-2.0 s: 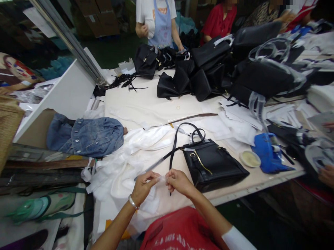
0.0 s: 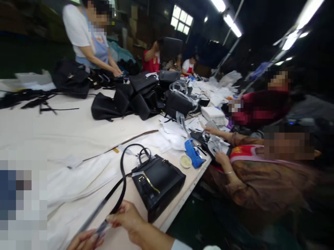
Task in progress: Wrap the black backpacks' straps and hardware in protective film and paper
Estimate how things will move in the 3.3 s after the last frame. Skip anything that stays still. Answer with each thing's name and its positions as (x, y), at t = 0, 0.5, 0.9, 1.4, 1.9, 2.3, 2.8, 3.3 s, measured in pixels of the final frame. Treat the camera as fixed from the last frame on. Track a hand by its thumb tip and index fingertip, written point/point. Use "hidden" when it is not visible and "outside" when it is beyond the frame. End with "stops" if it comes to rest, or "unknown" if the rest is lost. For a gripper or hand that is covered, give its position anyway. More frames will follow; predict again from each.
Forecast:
black backpack with gold zipper: (158, 185) (161, 184) (160, 183) (157, 180) (153, 178) (150, 178) (156, 178) (153, 185)
clear plastic strap sleeve: (90, 220) (90, 220) (90, 220) (90, 220) (90, 220) (90, 220) (67, 239) (101, 222)
clear plastic strap sleeve: (101, 229) (105, 222) (107, 217) (111, 210) (107, 214) (113, 217) (95, 237) (104, 221)
right hand: (108, 220)/(112, 212) (117, 206)/(119, 203) (123, 197)/(125, 197) (124, 192)/(125, 192) (123, 197)/(123, 198) (122, 210)/(118, 207) (111, 210)/(111, 212) (111, 202)/(113, 201)

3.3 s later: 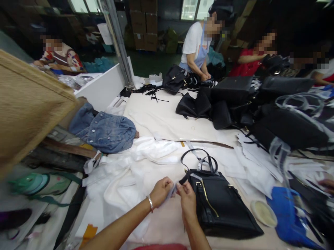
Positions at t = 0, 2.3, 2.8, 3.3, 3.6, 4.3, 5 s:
black backpack with gold zipper: (223, 206) hidden hidden (218, 210) (223, 212) outside (262, 239)
clear plastic strap sleeve: (169, 193) hidden hidden outside (178, 249) outside outside
clear plastic strap sleeve: (170, 194) hidden hidden outside (179, 247) outside outside
bunch of white film sleeves: (154, 150) (141, 138) (141, 137) (141, 130) (146, 134) stops
left hand: (174, 186)/(174, 188) (136, 150)/(132, 149) (135, 153)/(132, 150) (140, 138)/(132, 132) (168, 170)/(164, 157) outside outside

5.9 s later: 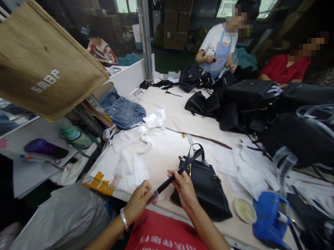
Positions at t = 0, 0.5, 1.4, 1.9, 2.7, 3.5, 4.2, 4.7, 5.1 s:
black backpack with gold zipper: (206, 190) (215, 195) (223, 194) (216, 191) (219, 182) (214, 181) (216, 179) (214, 180) (214, 180)
clear plastic strap sleeve: (152, 197) (167, 207) (188, 197) (191, 180) (198, 167) (197, 165) (196, 166) (194, 167) (193, 168)
clear plastic strap sleeve: (153, 199) (169, 209) (189, 199) (192, 183) (199, 168) (198, 166) (197, 167) (195, 169) (193, 169)
left hand: (155, 189)/(153, 194) (170, 198)/(165, 202) (190, 188)/(186, 190) (191, 175)/(187, 178) (199, 164)/(196, 167) (198, 157)/(195, 160) stops
right hand: (176, 174)/(176, 173) (186, 178)/(184, 174) (201, 181)/(195, 181) (206, 169)/(201, 163) (208, 157)/(203, 156) (200, 153)/(198, 154) (201, 157)/(197, 156) unknown

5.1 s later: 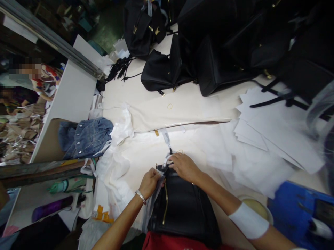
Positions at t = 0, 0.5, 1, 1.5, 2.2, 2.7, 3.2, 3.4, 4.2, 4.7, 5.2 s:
black backpack with gold zipper: (183, 208) (184, 209) (184, 206) (184, 205) (184, 204) (183, 208) (179, 211) (178, 215) outside (164, 240) (177, 223)
clear plastic strap sleeve: (151, 200) (152, 199) (151, 205) (151, 205) (151, 208) (155, 195) (156, 200) (153, 204) (134, 194) (157, 153) (161, 148)
clear plastic strap sleeve: (152, 201) (153, 200) (152, 206) (152, 206) (152, 209) (156, 196) (156, 202) (153, 206) (133, 205) (158, 158) (162, 152)
left hand: (160, 174)/(159, 177) (166, 169)/(165, 171) (169, 166)/(169, 168) (169, 166)/(167, 167) (171, 166)/(169, 165) (171, 168)/(173, 167) (175, 176)/(175, 170) (168, 185)/(166, 173) (100, 236)/(107, 238) (137, 177)/(139, 178) (160, 203)/(159, 199)
right hand: (171, 164)/(168, 161) (176, 165)/(175, 164) (180, 169)/(172, 165) (174, 164)/(166, 161) (182, 167)/(175, 162) (176, 169)/(169, 163) (171, 173)/(165, 171) (170, 176)/(166, 174) outside/(138, 217) (145, 196)/(147, 191) (182, 188)/(178, 173)

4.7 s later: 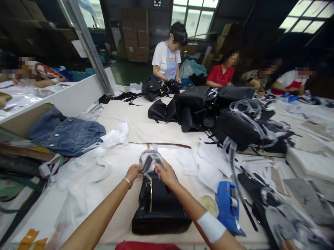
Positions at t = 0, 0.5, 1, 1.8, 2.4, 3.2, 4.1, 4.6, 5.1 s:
black backpack with gold zipper: (160, 206) (164, 205) (176, 205) (156, 223) (151, 219) (162, 215) (159, 213) stops
small white wrapping paper: hidden (213, 175) (214, 175) (160, 194) (164, 184) (166, 187) (152, 193) (150, 193) (148, 193)
left hand: (143, 162)/(142, 165) (150, 194)/(149, 191) (160, 189)/(160, 189) (142, 187)/(147, 186) (143, 184)/(148, 184) (153, 184)/(156, 179) (148, 180)/(149, 174) (145, 179)/(146, 180) (147, 180)/(147, 180)
right hand: (156, 166)/(154, 167) (172, 175)/(171, 164) (217, 183)/(216, 177) (172, 193)/(167, 189) (174, 193)/(178, 180) (178, 189)/(175, 184) (154, 183)/(153, 172) (151, 181)/(151, 181) (153, 180)/(152, 180)

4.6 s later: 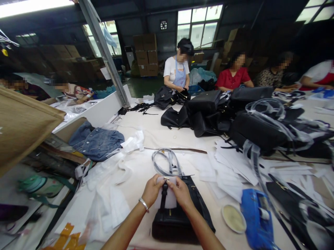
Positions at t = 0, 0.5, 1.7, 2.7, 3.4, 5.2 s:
black backpack with gold zipper: (180, 212) (181, 212) (180, 221) (185, 209) (189, 215) (188, 219)
small white wrapping paper: (169, 193) (167, 193) (170, 193) (176, 186) (180, 195) (172, 201)
left hand: (164, 180)/(165, 181) (166, 180)/(165, 181) (173, 185)/(176, 180) (177, 187)/(178, 187) (184, 195)/(182, 191) (179, 196)/(177, 194)
right hand: (169, 182)/(169, 183) (171, 181)/(170, 182) (173, 185)/(172, 183) (180, 183)/(180, 188) (185, 188)/(182, 189) outside

